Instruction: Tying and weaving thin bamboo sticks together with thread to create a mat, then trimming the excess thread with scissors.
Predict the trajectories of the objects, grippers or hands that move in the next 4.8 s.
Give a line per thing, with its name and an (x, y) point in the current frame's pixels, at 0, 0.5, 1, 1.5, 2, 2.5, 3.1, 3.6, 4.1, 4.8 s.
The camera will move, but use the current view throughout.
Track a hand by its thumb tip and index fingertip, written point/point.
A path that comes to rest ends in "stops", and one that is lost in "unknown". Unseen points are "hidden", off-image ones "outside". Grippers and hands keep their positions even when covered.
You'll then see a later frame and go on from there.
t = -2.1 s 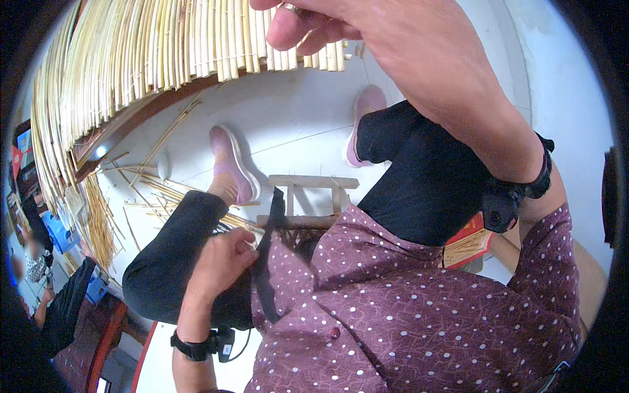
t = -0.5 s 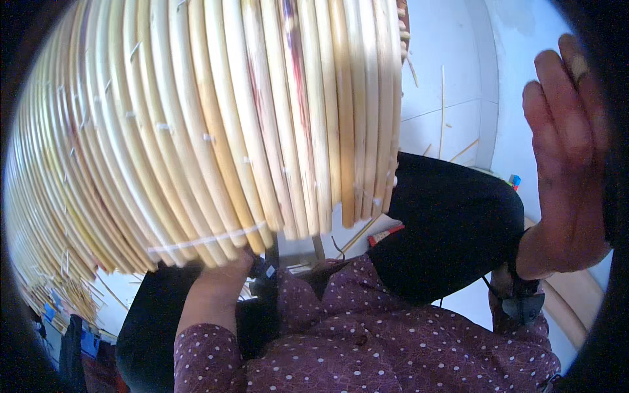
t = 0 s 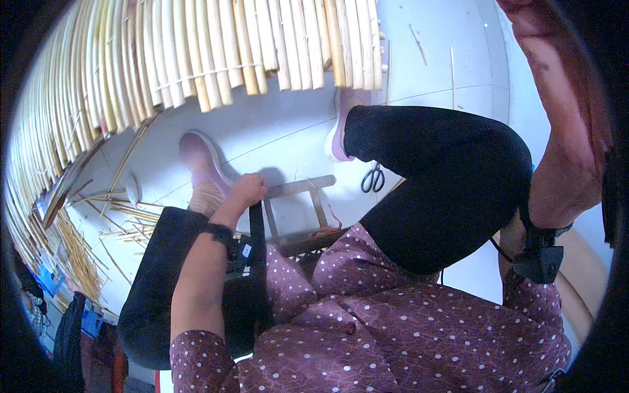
white thread spool on a stick: (132, 187) (132, 187) (132, 187) (132, 187) (132, 187) (132, 187) (132, 187) (132, 187) (136, 180) (140, 175)
left hand: (266, 184)/(263, 183) (275, 182)/(272, 182) (272, 168)/(271, 169) (304, 180)/(309, 176) (307, 187)/(317, 177) (308, 182)/(309, 179) (301, 162)/(301, 164) (273, 149)/(270, 153) (134, 242)/(137, 229) (140, 185)/(129, 181)

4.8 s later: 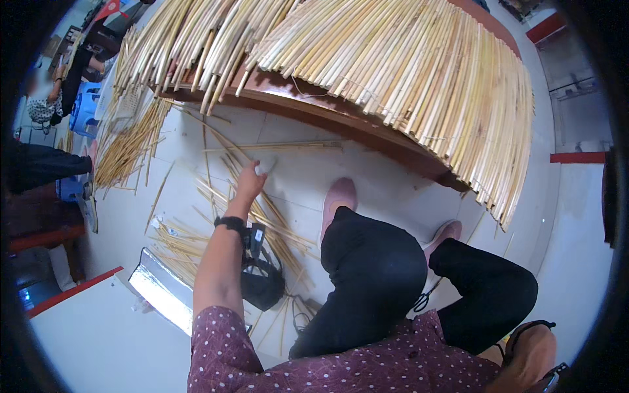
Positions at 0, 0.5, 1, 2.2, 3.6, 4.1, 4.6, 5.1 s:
white thread spool on a stick: (264, 166) (273, 177) (272, 232) (331, 251) (353, 189) (348, 171) (344, 156) (352, 157)
left hand: (263, 172)/(256, 161) (273, 178)/(269, 171) (258, 211)/(279, 204) (360, 191)/(368, 190) (393, 147)/(391, 154) (397, 132)/(396, 139) (378, 118)/(379, 128) (386, 115)/(389, 126)

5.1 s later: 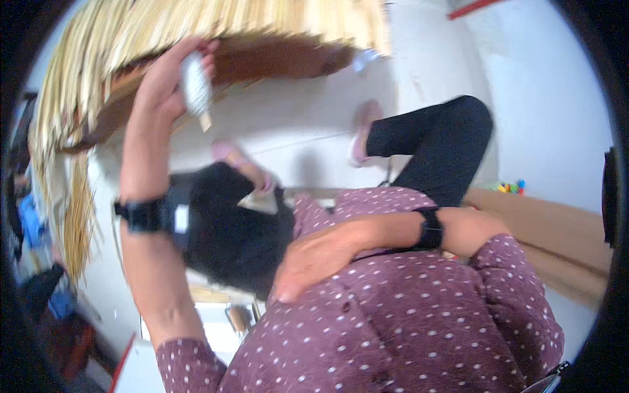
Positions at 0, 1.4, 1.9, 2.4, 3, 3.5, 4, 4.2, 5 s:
white thread spool on a stick: (196, 85) (187, 100) (188, 109) (195, 114) (228, 87) (198, 78) (213, 60) (209, 58) (209, 161)
left hand: (196, 38)/(207, 44) (195, 53)/(199, 58) (198, 57)/(202, 65) (204, 69)/(208, 75) (214, 27)/(232, 43) (157, 45)/(178, 45) (166, 34)/(186, 33) (157, 40)/(179, 32) (163, 144)/(186, 104)
right hand: (289, 297)/(281, 293) (448, 163)/(436, 157) (423, 135)/(426, 121) (422, 101)/(410, 96) (350, 68)/(342, 73) (266, 58)/(264, 66) (267, 49)/(265, 57) (271, 40)/(270, 52) (284, 130)/(287, 136)

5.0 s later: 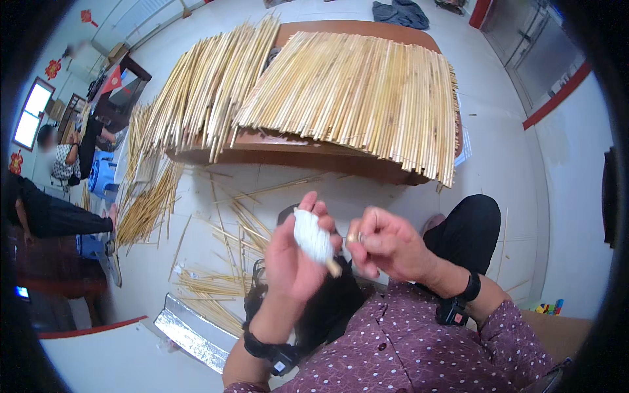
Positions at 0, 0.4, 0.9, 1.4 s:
white thread spool on a stick: (313, 237) (290, 316) (300, 283) hidden
left hand: (287, 212)/(309, 191) (259, 293)/(301, 261) (291, 279)/(295, 268) (295, 281)/(293, 268)
right hand: (368, 239)/(368, 243) (357, 267)/(358, 267) (337, 290)/(341, 289) (338, 318)/(340, 315)

